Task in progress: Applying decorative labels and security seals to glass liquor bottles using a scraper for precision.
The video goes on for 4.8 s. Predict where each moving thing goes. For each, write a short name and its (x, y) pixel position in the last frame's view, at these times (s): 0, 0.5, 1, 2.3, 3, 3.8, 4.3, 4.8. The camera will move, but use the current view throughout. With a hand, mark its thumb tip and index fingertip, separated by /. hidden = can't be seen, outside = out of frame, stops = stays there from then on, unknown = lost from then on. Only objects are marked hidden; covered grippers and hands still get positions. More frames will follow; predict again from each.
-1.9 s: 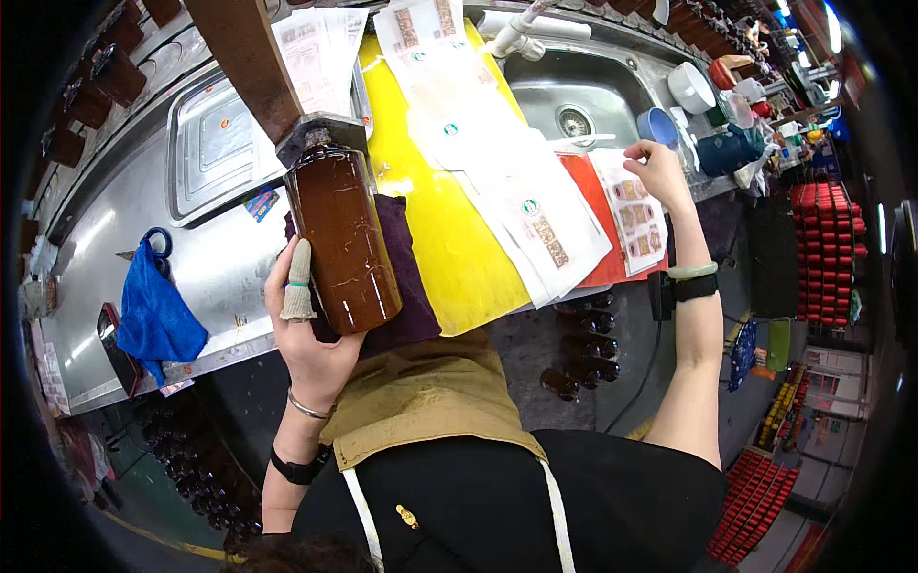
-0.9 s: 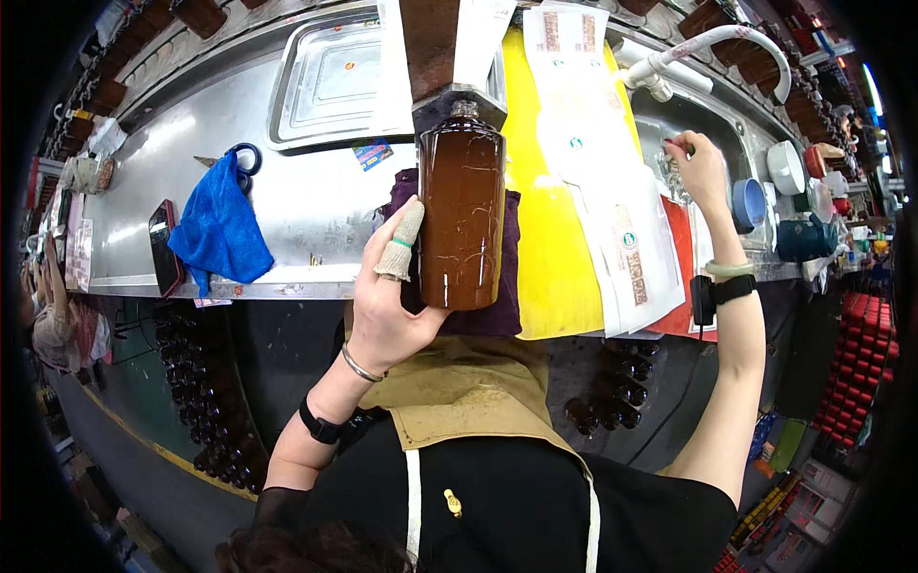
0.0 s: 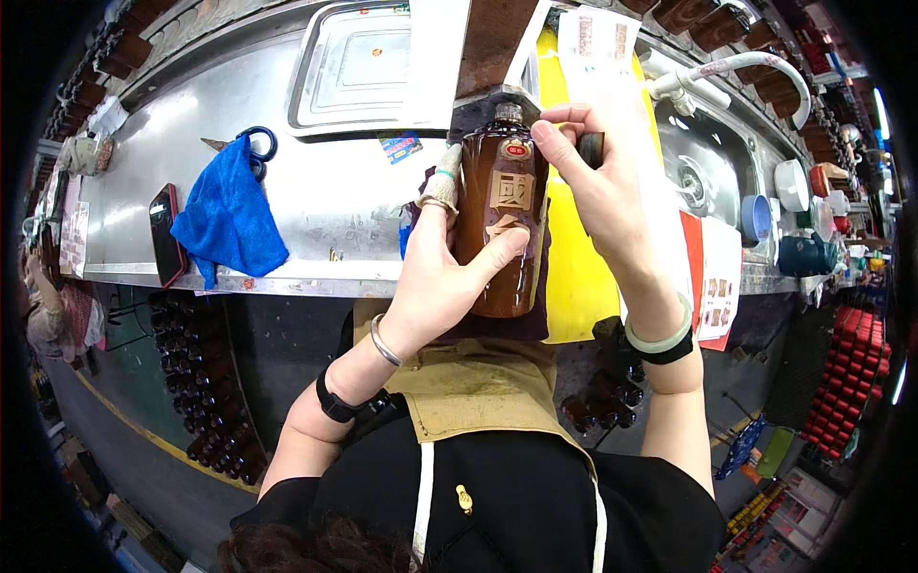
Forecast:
dark green scraper card: (590, 150) (572, 164) (580, 174) (574, 216) (575, 215) (571, 212) (573, 209) (572, 142)
left hand: (518, 233)/(463, 158) (512, 240)/(459, 162) (502, 229)/(459, 161) (491, 191)/(466, 154) (485, 194)/(468, 155) (492, 200)/(466, 157) (493, 199)/(467, 156) (518, 215)/(471, 155)
right hand: (521, 140)/(535, 128) (512, 147)/(529, 145) (527, 150)/(537, 140) (522, 203)/(545, 155) (519, 202)/(545, 154) (511, 201)/(545, 155) (516, 195)/(545, 155) (574, 157)/(579, 113)

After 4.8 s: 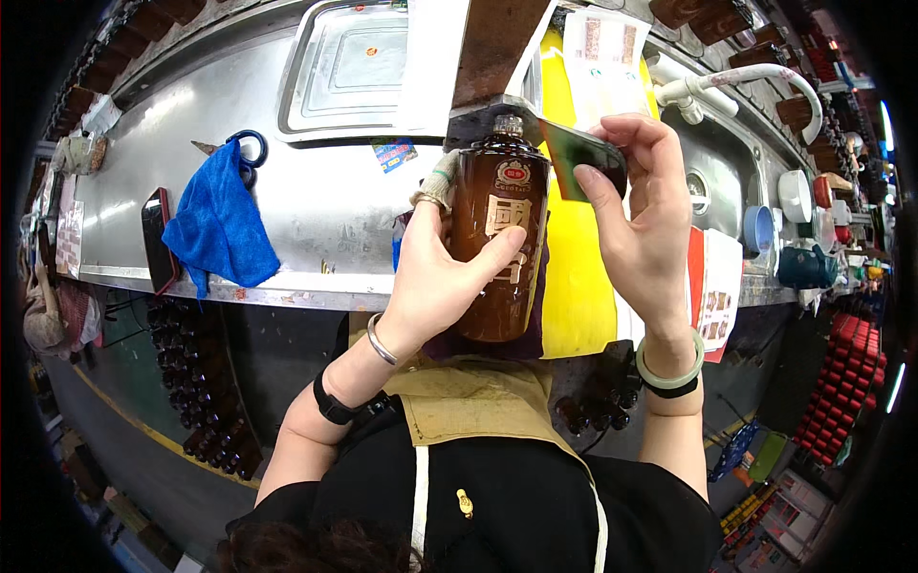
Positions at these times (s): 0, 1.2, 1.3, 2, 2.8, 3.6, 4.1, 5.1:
dark green scraper card: (578, 160) (570, 249) (569, 250) (552, 218) (463, 343) (461, 378) (582, 214) (489, 187)
left hand: (517, 234)/(469, 166) (478, 241)/(457, 181) (477, 241)/(457, 181) (513, 260)/(462, 177) (317, 223)/(365, 160) (335, 292)/(403, 172) (531, 372)/(533, 259) (398, 287)/(416, 145)
right hand: (579, 177)/(587, 130) (518, 243)/(536, 190) (516, 245)/(535, 190) (565, 214)/(577, 171) (479, 321)/(461, 312) (513, 336)/(498, 340) (595, 201)/(600, 180) (526, 233)/(496, 213)

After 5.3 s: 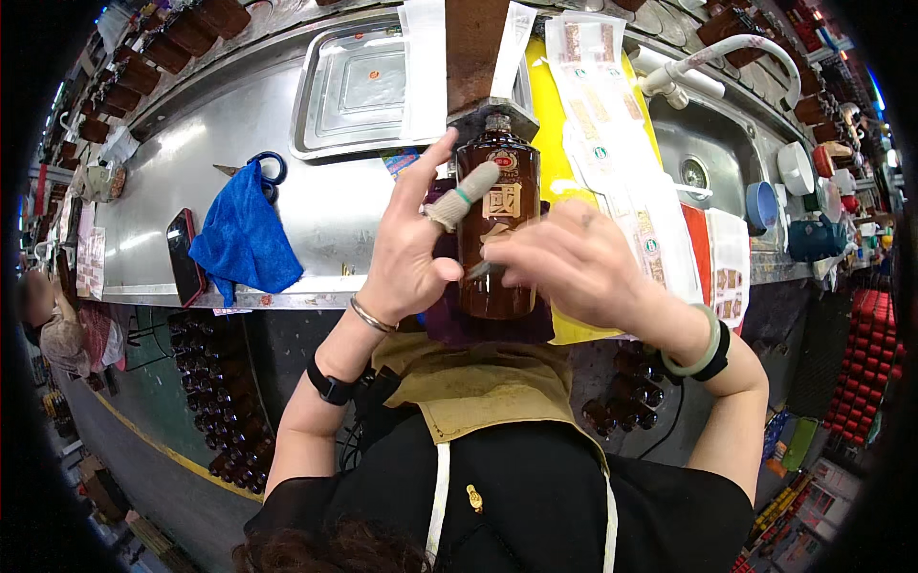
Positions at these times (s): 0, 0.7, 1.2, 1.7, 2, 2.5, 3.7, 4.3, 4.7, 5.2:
gold band label with round green seal: hidden (625, 202) (638, 208) (665, 148) (675, 165) (642, 221) (516, 313) (505, 274) stops
dark green scraper card: (480, 268) (690, 117) hidden hidden hidden (705, 189) (606, 309) (588, 276) stops
left hand: (471, 269)/(474, 160) (497, 360)/(514, 271) (421, 301)/(438, 204) (396, 303)/(397, 193) (387, 295)/(401, 196) (514, 86)/(599, 85) (457, 314)/(466, 267) (416, 245)/(445, 230) (456, 271)/(449, 247) (457, 271)/(448, 248)
right hand: (525, 279)/(499, 261) (661, 105)/(671, 100) (650, 162)/(646, 153) (663, 156)/(672, 170) (675, 154)/(686, 169) (636, 85)/(647, 142) (555, 310)/(565, 311) (538, 273)/(546, 271) (545, 268)/(546, 272) (544, 268)/(543, 274)

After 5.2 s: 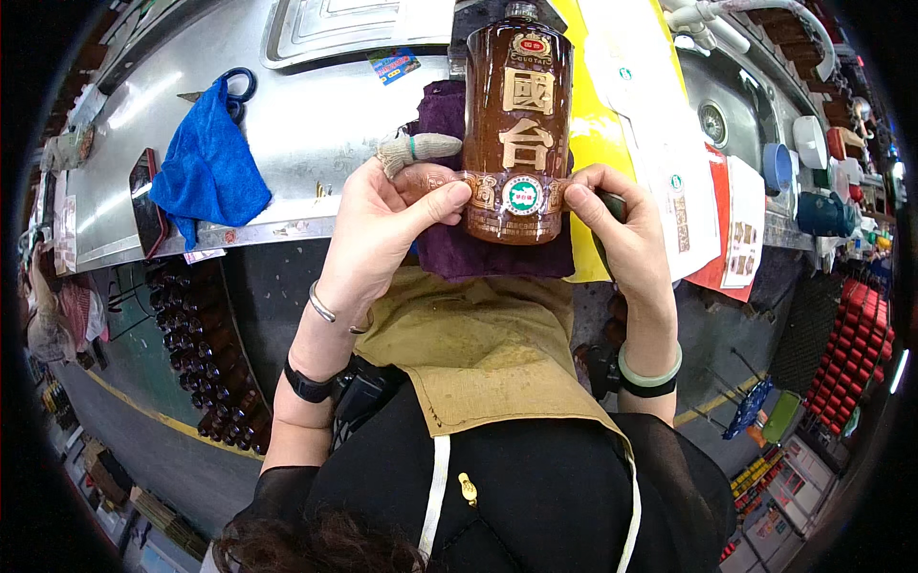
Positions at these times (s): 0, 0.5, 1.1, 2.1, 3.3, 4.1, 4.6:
dark green scraper card: (612, 211) (612, 211) (612, 209) (612, 215) (611, 209) (612, 208) (655, 200)
left hand: (460, 186)/(448, 160) (463, 186)/(449, 166) (463, 186)/(453, 169) (464, 195)/(445, 165) (461, 187)/(446, 155) (461, 187)/(446, 155) (458, 194)/(432, 141)
right hand: (565, 190)/(561, 198) (564, 192)/(563, 199) (560, 192)/(562, 198) (561, 199)/(563, 204) (561, 190)/(560, 197) (562, 189)/(560, 196) (602, 178)/(627, 156)

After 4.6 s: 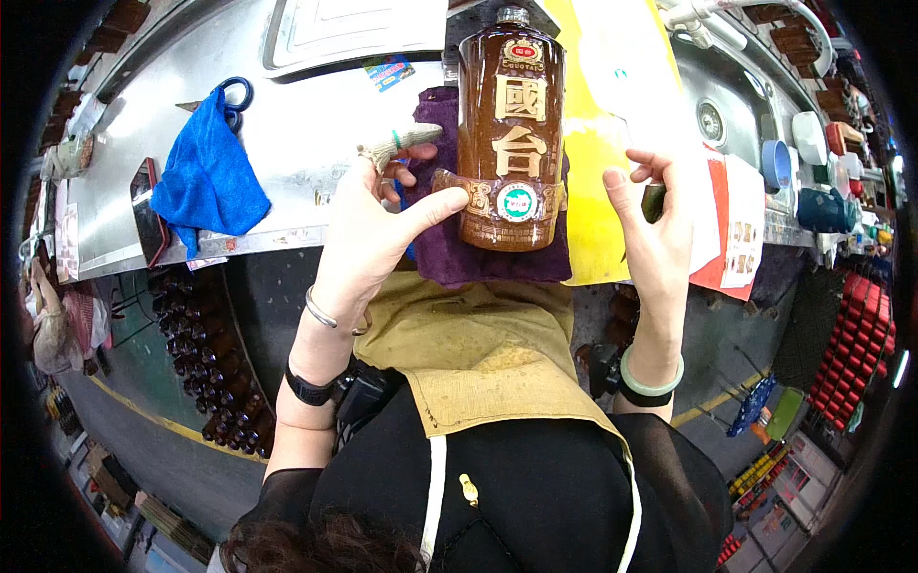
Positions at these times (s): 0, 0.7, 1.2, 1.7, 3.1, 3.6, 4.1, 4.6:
gold Chinese-character label with red emblem: (521, 109) (521, 109) (466, 96) hidden (471, 96) stops
gold band label with round green seal: (514, 202) (511, 198) (497, 196) (483, 198) (515, 198) (517, 202) (518, 205) (500, 203)
dark green scraper card: (653, 202) (604, 199) (595, 199) (560, 224) (600, 205) (577, 230) (573, 235) (536, 236)
left hand: (456, 199)/(429, 147) (496, 261)/(445, 172) (463, 223)/(451, 143) (445, 223)/(440, 143) (500, 206)/(451, 120) (513, 198)/(459, 109) (513, 200)/(455, 113) (480, 184)/(458, 119)
right hand: (599, 181)/(624, 159) (614, 176)/(612, 146) (600, 171)/(607, 152) (573, 187)/(576, 176) (616, 186)/(611, 156) (582, 207)/(582, 175) (579, 216)/(578, 187) (538, 217)/(542, 193)

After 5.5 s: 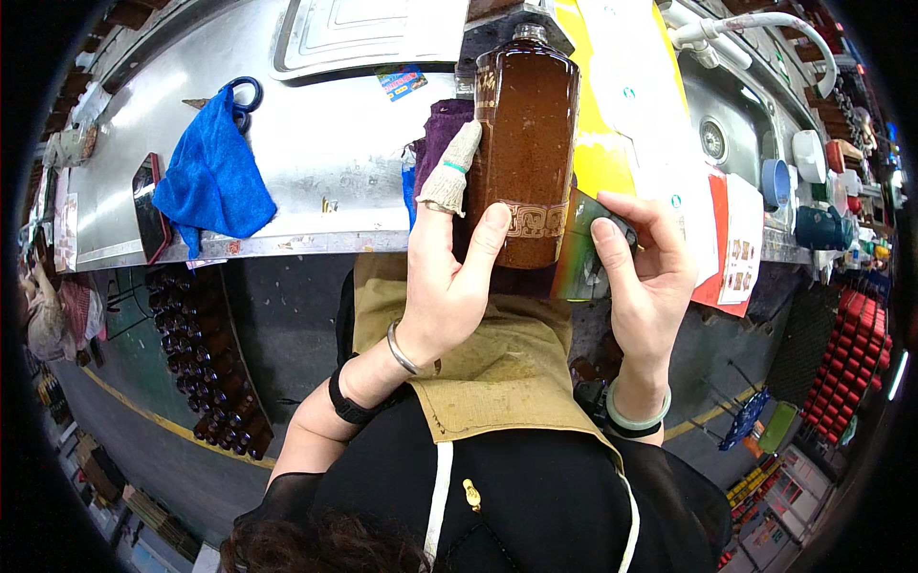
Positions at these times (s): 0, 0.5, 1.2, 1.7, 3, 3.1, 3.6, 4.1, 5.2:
gold Chinese-character label with red emblem: (486, 112) (516, 121) (554, 135) (557, 129) (486, 113) (479, 112) (528, 125) (519, 119) (542, 123)
gold band label with round green seal: (531, 221) (523, 217) (517, 220) (535, 216) (535, 212) (530, 214) (519, 214) (518, 210) (497, 209)
dark green scraper card: (584, 246) (650, 227) (616, 248) (611, 223) (561, 246) (622, 201) (568, 247) (604, 238) (523, 196)
left hand: (499, 210)/(473, 136) (474, 243)/(489, 189) (506, 249)/(458, 151) (526, 292)/(513, 198) (512, 246)/(494, 179) (503, 241)/(498, 180) (491, 249)/(492, 191) (515, 264)/(544, 241) (500, 244)/(460, 168)
right hand: (595, 228)/(602, 199) (659, 211)/(677, 179) (627, 232)/(628, 204) (613, 226)/(642, 186) (572, 253)/(576, 229) (628, 184)/(659, 147) (576, 224)/(579, 207) (622, 218)/(628, 193) (561, 222)/(545, 213)

